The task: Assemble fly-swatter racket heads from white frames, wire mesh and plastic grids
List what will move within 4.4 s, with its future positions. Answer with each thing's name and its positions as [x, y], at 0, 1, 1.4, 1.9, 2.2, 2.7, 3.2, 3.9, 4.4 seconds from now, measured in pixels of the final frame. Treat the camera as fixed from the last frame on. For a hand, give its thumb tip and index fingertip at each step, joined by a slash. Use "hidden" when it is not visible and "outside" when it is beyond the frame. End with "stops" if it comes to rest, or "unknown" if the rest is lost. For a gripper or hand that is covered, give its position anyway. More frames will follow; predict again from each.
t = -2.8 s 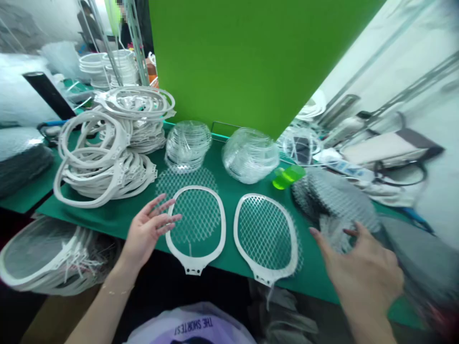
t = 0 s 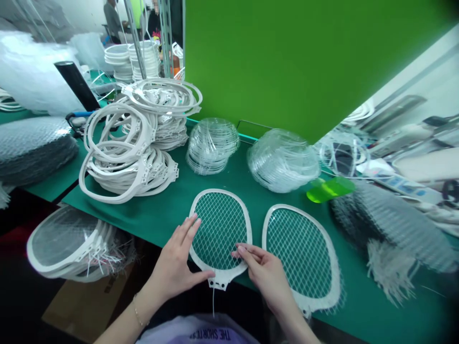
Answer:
white racket frame: [301, 256] [301, 256] [301, 256] [299, 259] [295, 256] [290, 256] stops
diamond wire mesh with white lead: [304, 257] [304, 257] [304, 261] [307, 256] [303, 254] [295, 252] [289, 254] stops
clear plastic grid: hidden hidden hidden hidden hidden hidden hidden [216, 141] [233, 142]
clear plastic grid: hidden hidden hidden hidden hidden hidden hidden [277, 161] [299, 241]
left hand: [209, 269]/[203, 221] [280, 325]/[294, 297] [277, 322]/[293, 298] [282, 295]/[279, 241] [276, 292]/[276, 239] [278, 294]/[288, 259] [297, 299]/[297, 256] [207, 151]/[212, 153] [193, 185]/[223, 174]
right hand: [236, 243]/[234, 243] [341, 273]/[332, 273] [339, 272]/[333, 273] [349, 277]/[336, 271] [351, 277]/[337, 270] [332, 268]/[328, 266] [342, 244]/[340, 234] [306, 178]/[295, 174] [353, 310]/[331, 292]

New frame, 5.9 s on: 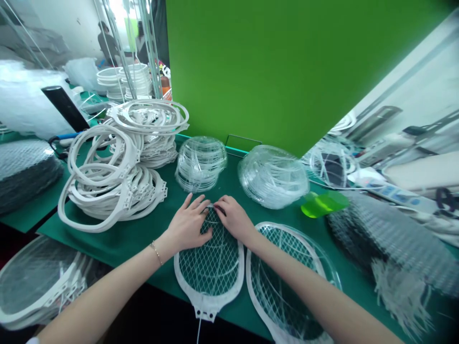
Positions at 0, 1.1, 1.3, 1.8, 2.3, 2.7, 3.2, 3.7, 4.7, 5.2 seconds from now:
clear plastic grid: [297, 281] [297, 281] [297, 281] [297, 281] [297, 281] [297, 281] [297, 281] [290, 281] [286, 287] [286, 285]
left hand: [213, 229]/[211, 215] [216, 236]/[216, 214] [215, 235]/[214, 217] [209, 260]/[214, 232] [200, 294]/[212, 237] [199, 293]/[213, 236] [197, 292]/[217, 237] [274, 278]/[277, 249] [290, 263]/[286, 241] [293, 267]/[289, 245]
right hand: [215, 207]/[212, 208] [215, 210]/[213, 213] [215, 227]/[213, 219] [215, 304]/[211, 298] [213, 307]/[206, 295] [214, 307]/[207, 297] [207, 295]/[210, 292] [313, 243]/[309, 239] [294, 234]/[289, 234] [298, 236]/[293, 235]

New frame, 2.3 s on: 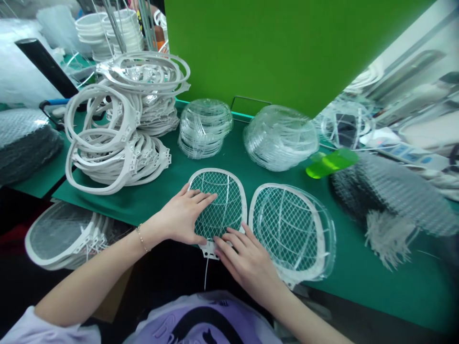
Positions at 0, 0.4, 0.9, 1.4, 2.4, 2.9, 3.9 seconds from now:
left hand: [208, 241]/[218, 195] [207, 240]/[219, 194] [206, 240]/[222, 196] [277, 223]/[281, 200] [292, 214]/[290, 197] [294, 217]/[292, 200] [294, 220]/[290, 199]
right hand: [220, 249]/[214, 241] [221, 248]/[214, 243] [215, 242]/[217, 239] [316, 198]/[311, 196] [297, 191]/[293, 191] [302, 192]/[296, 192] [289, 189]/[292, 187]

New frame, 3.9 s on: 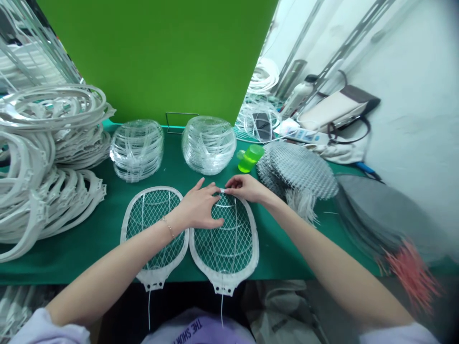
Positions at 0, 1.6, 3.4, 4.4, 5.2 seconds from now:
fine grey mesh with red lead: hidden hidden [285, 217] [221, 230] [222, 229]
left hand: [224, 219]/[222, 199] [216, 272]/[229, 215] [189, 263]/[192, 231] [203, 268]/[209, 237] [203, 266]/[208, 232]
right hand: [222, 190]/[226, 186] [224, 272]/[232, 270] [318, 249]/[313, 239] [240, 249]/[245, 244] [242, 248]/[245, 243]

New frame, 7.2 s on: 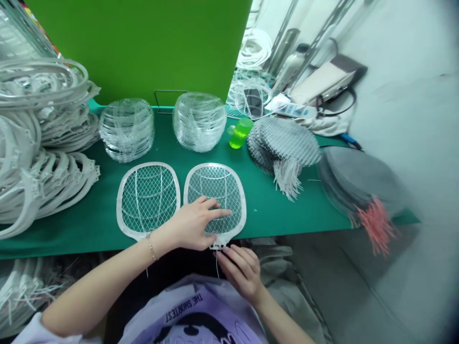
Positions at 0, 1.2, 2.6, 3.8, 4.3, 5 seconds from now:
fine grey mesh with red lead: [215, 199] [215, 198] [214, 198] [205, 190] stops
left hand: [216, 235]/[230, 214] [216, 240]/[227, 216] [218, 237]/[228, 207] [203, 226]/[212, 197] [145, 249]/[157, 223] [147, 251]/[154, 240]
right hand: [226, 260]/[215, 257] [221, 265]/[210, 264] [222, 264]/[219, 254] [232, 283]/[217, 275] [162, 262]/[150, 257] [162, 252]/[149, 253]

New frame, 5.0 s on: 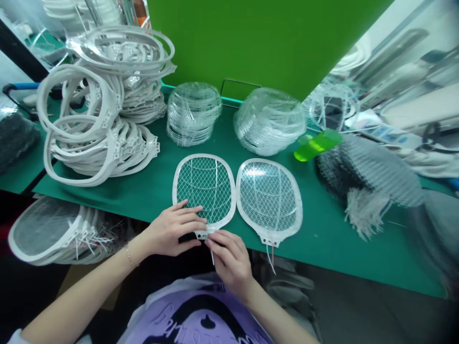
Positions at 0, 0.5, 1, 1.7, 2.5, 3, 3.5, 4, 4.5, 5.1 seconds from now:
white racket frame: [204, 192] [204, 192] [204, 192] [204, 192] [233, 204] [254, 203] [264, 196] [265, 198] [272, 198] [272, 198]
diamond wire mesh with white lead: [204, 190] [204, 190] [204, 190] [204, 190] [233, 200] [254, 200] [265, 194] [266, 196] [275, 196] [275, 196]
clear plastic grid: [204, 190] [204, 190] [204, 190] [204, 190] [233, 200] [254, 200] [265, 194] [266, 196] [275, 196] [275, 196]
left hand: [198, 239]/[206, 231] [201, 239]/[210, 236] [201, 239]/[210, 236] [184, 241]/[196, 219] [199, 210]/[194, 199] [231, 196]/[221, 191] [242, 193]/[233, 183] [242, 193]/[242, 178] [261, 209]/[265, 185] [276, 182]/[269, 155]
right hand: [215, 246]/[205, 243] [218, 254]/[208, 250] [217, 254]/[207, 256] [212, 258]/[204, 248] [292, 231]/[283, 224] [325, 187]/[298, 186] [301, 185]/[289, 183] [295, 190]/[289, 185] [263, 207]/[281, 180] [269, 176]/[269, 161]

